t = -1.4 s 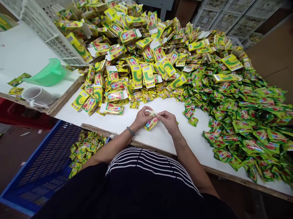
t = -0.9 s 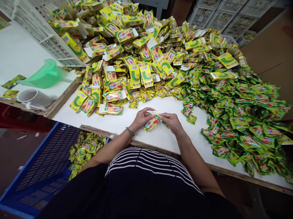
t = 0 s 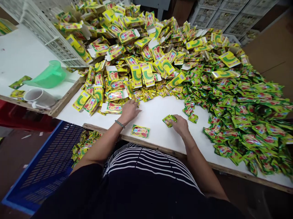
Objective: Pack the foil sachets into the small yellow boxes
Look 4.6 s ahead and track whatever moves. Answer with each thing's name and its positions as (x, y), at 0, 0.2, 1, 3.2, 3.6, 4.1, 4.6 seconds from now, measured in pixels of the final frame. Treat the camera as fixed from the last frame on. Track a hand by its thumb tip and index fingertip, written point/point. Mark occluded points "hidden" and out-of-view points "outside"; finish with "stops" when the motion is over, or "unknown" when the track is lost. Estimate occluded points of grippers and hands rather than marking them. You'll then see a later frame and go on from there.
small yellow box: (114, 108) (114, 108) (114, 108) (142, 118) (153, 119) stops
green foil sachet: (169, 120) (167, 120) (169, 117) (158, 115) (164, 113) (165, 111) (163, 110)
yellow foil sachet: (136, 104) (145, 109) (153, 113) hidden hidden hidden hidden
left hand: (141, 112)/(140, 108) (147, 115)/(148, 113) (156, 114)/(150, 112) (143, 116)/(136, 117) (152, 116)/(148, 112) (156, 114)/(152, 114) (156, 114)/(155, 115)
right hand: (168, 119)/(171, 118) (165, 118)/(169, 119) (167, 118)/(168, 119) (157, 113)/(157, 113) (159, 113)/(160, 112) (164, 109)/(165, 108) (159, 112)/(162, 111)

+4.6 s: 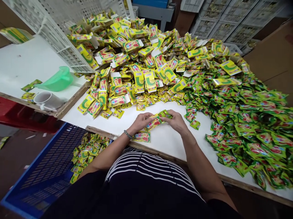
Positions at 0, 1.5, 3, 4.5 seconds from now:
small yellow box: (153, 123) (151, 126) (149, 130) (146, 133)
small yellow box: (150, 81) (150, 81) (150, 81) (143, 107)
left hand: (157, 118)/(156, 120) (154, 117)/(153, 114) (154, 119)/(152, 116) (151, 115)/(158, 115)
right hand: (160, 116)/(163, 115) (161, 118)/(157, 117) (155, 125)/(153, 119) unknown

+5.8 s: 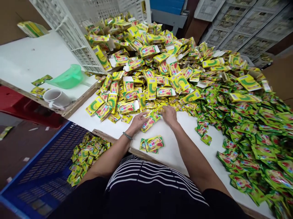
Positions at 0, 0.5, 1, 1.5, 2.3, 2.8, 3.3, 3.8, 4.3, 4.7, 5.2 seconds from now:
small yellow box: (149, 122) (152, 126) (150, 124) (152, 123) (151, 125) (152, 128) (153, 128) stops
green foil sachet: (159, 111) (161, 119) hidden hidden hidden hidden hidden hidden hidden hidden hidden
left hand: (151, 118)/(149, 114) (155, 121)/(156, 117) (156, 122)/(154, 117) (154, 119)/(153, 113) (154, 118)/(152, 115) (156, 120)/(153, 116) (157, 122)/(156, 118) (156, 122)/(158, 120) (156, 123)/(158, 121) (156, 123)/(158, 120) (159, 122)/(158, 117)
right hand: (161, 111)/(161, 108) (159, 119)/(165, 122) (158, 116)/(158, 117) (158, 117)/(157, 112) (158, 119)/(158, 118) (158, 121)/(158, 120) (159, 124)/(159, 122) (160, 123)/(159, 121) (159, 124)/(159, 122) (160, 124)/(158, 123) (161, 129)/(160, 125)

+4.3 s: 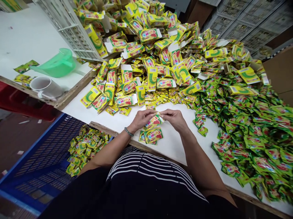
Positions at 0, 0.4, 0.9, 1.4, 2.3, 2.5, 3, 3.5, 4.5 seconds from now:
small yellow box: (143, 137) (143, 137) (143, 137) (150, 141) (136, 126) (89, 130) hidden hidden hidden
small yellow box: (154, 135) (154, 135) (154, 135) (155, 138) (138, 125) (91, 129) hidden hidden hidden
small yellow box: (154, 121) (153, 121) (153, 122) (157, 134) (137, 121) (90, 126) hidden hidden hidden
small yellow box: (125, 101) (125, 101) (125, 101) (125, 101) (125, 101) (125, 101) (126, 104) (158, 126) (161, 132)
yellow foil sachet: hidden hidden hidden hidden hidden (166, 107) (175, 116) (174, 119) hidden
left hand: (156, 115)/(158, 113) (155, 114)/(157, 112) (158, 113)/(157, 109) (160, 142)/(155, 130) (142, 133)/(135, 125) (101, 133)/(92, 123) (133, 105)/(131, 99) (163, 123)/(160, 120) (167, 127)/(163, 124)
right hand: (159, 116)/(158, 114) (159, 116)/(157, 114) (161, 121)/(159, 117) (207, 117)/(211, 116) (169, 106)/(169, 100) (170, 111)/(167, 108) (178, 116)/(178, 114) (178, 119)/(177, 115) (185, 123)/(185, 122)

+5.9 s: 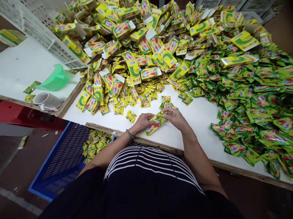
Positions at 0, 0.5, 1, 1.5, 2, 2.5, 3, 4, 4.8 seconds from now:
small yellow box: (154, 125) (150, 127) (143, 130) (143, 131) (142, 132) (143, 133) (143, 132) hidden hidden
green foil sachet: (161, 114) (154, 117) hidden hidden hidden hidden hidden hidden hidden
yellow foil sachet: (131, 116) (131, 116) (131, 116) (131, 116) (131, 116) (131, 116) (131, 116) (138, 117) (154, 118)
green foil sachet: (167, 108) (167, 108) (167, 108) (167, 108) (167, 108) (167, 108) (167, 108) (167, 111) (161, 114)
left hand: (160, 124)/(158, 119) (157, 121)/(154, 118) (147, 124)/(143, 117) (145, 125)/(143, 122) (145, 125)/(143, 123) (146, 126)/(141, 119) (146, 127)/(145, 120) (137, 118)/(134, 116) (155, 119)/(151, 118)
right hand: (159, 116)/(161, 113) (156, 117)/(154, 115) (150, 122)/(151, 119) (148, 125)/(149, 123) (147, 124)/(149, 123) (145, 123)/(145, 122) (147, 125)/(143, 123) (163, 112)/(166, 109) unknown

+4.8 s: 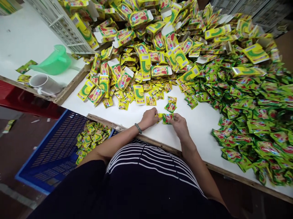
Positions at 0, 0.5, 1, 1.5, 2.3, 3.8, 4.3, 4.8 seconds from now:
small yellow box: (139, 94) (139, 94) (139, 94) (139, 94) (148, 98) (150, 128) (149, 130) (151, 128)
green foil sachet: (168, 114) (164, 116) (162, 121) (160, 118) (169, 115) (154, 120) hidden hidden
left hand: (160, 118)/(157, 116) (159, 114)/(156, 115) (157, 112)/(154, 115) (160, 117)/(152, 114) (148, 100)/(148, 96) (156, 129)/(153, 126) (155, 127)/(151, 124) (153, 126)/(149, 117)

